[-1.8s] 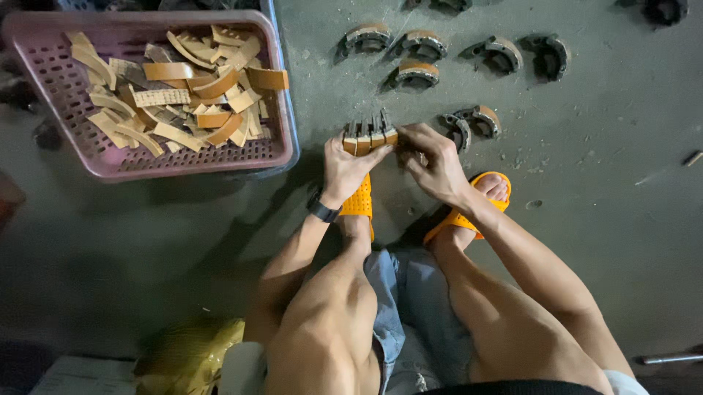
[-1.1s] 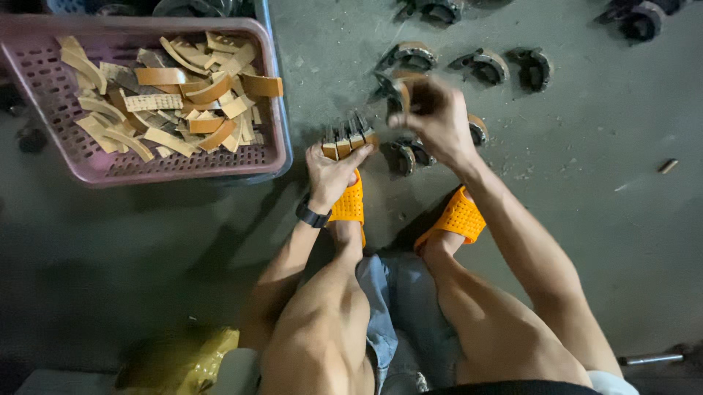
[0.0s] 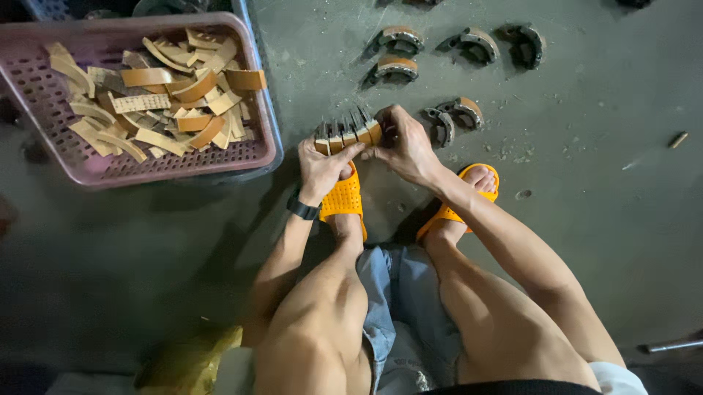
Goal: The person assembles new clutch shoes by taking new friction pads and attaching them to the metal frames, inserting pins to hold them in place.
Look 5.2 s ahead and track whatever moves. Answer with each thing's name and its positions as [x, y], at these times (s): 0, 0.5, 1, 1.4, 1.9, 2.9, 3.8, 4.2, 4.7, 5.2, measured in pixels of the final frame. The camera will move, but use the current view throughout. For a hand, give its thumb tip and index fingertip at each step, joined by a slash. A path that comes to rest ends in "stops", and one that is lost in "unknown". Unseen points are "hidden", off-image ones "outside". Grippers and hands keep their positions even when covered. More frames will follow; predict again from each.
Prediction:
stack of clutch shoes: [343, 138] [329, 137] [326, 138] [329, 135] [317, 149] [351, 129] [357, 133] [348, 134] [369, 140] [386, 85]
clutch shoe with orange pad: [373, 131] [360, 108] [350, 94] stops
clutch shoe with orange pad: hidden hidden hidden [361, 121] [334, 103] stops
clutch shoe with orange pad: [395, 68] [395, 68] [395, 68] [395, 68] [395, 68] [398, 97] hidden hidden hidden hidden
clutch shoe with orange pad: [400, 38] [400, 38] [400, 38] [400, 38] [400, 38] [400, 38] [400, 38] [408, 70] [400, 136] [431, 118]
left hand: [364, 148]/[351, 154] [350, 138]/[342, 141] [346, 137]/[336, 141] [345, 134]/[328, 140] [350, 140]/[340, 143] [385, 136]/[378, 124] [380, 140]/[369, 130] [369, 140]/[358, 140] [391, 153]/[380, 151] [409, 89]/[395, 86]
right hand: [360, 158]/[382, 127] [367, 118]/[366, 102] [371, 105]/[368, 98] [359, 140]/[361, 113] [386, 127]/[399, 114] [389, 115]/[409, 95] [407, 84]/[408, 62] [414, 82]/[416, 64] [381, 163]/[407, 127] [415, 138]/[444, 116]

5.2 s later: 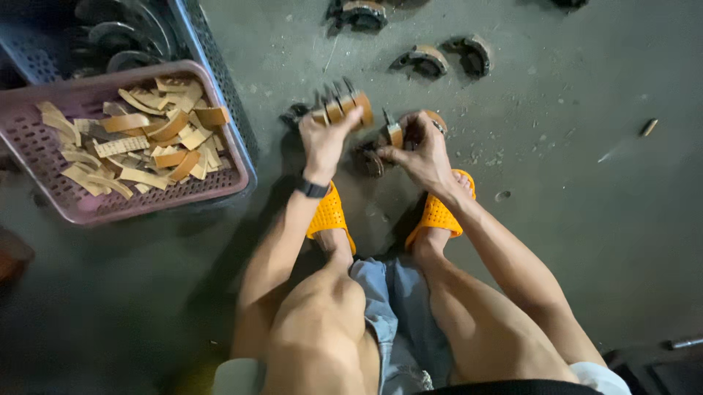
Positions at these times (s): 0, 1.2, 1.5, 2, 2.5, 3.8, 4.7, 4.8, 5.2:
stack of clutch shoes: [342, 109] [357, 142] [354, 140] [365, 143] [373, 144] [372, 154] [372, 164] stops
clutch shoe with brown pad: [426, 60] [426, 60] [419, 84] [396, 139] [403, 139] hidden hidden hidden hidden
dark clutch shoe: [475, 56] [475, 56] [475, 56] [475, 56] [475, 56] [406, 146] hidden hidden hidden
left hand: [363, 110]/[351, 109] [380, 154]/[367, 143] [376, 146]/[367, 142] [384, 153]/[370, 139] [381, 155]/[377, 150] [363, 173]/[362, 147] [369, 193]/[363, 182] [374, 189]/[363, 186] [375, 185]/[360, 186]
right hand: [377, 154]/[402, 131] [413, 107]/[411, 83] [425, 87]/[431, 78] [381, 160]/[408, 134] [388, 156]/[414, 131] [393, 170]/[418, 147] [390, 171]/[409, 146] [392, 170]/[412, 144] [394, 170]/[415, 145]

